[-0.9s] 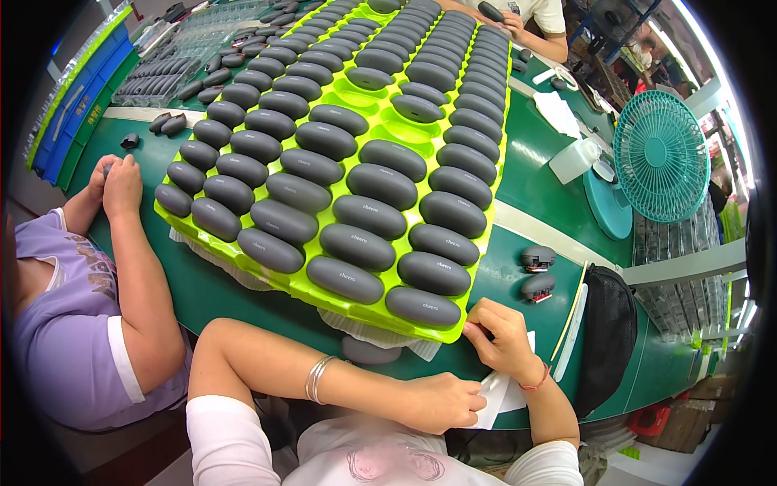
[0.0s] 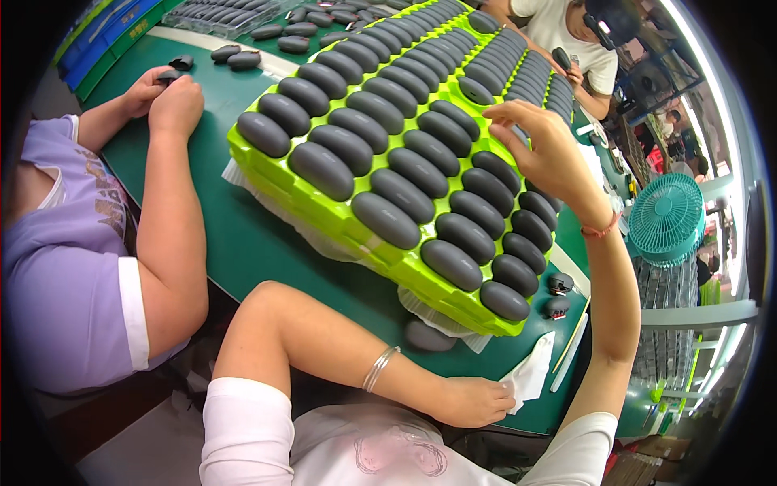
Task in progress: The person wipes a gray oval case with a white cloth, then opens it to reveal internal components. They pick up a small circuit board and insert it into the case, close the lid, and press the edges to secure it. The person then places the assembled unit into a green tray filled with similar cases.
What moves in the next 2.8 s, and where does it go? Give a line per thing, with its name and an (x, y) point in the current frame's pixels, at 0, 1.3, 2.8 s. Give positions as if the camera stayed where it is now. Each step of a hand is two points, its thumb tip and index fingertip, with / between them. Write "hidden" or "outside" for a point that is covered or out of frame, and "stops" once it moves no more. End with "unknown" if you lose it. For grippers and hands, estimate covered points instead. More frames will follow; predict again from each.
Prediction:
left hand: (486, 417)/(495, 406) (465, 424)/(477, 417) (459, 426)/(479, 418)
right hand: (496, 128)/(491, 114) (579, 279)/(579, 267) (547, 316)/(572, 301)

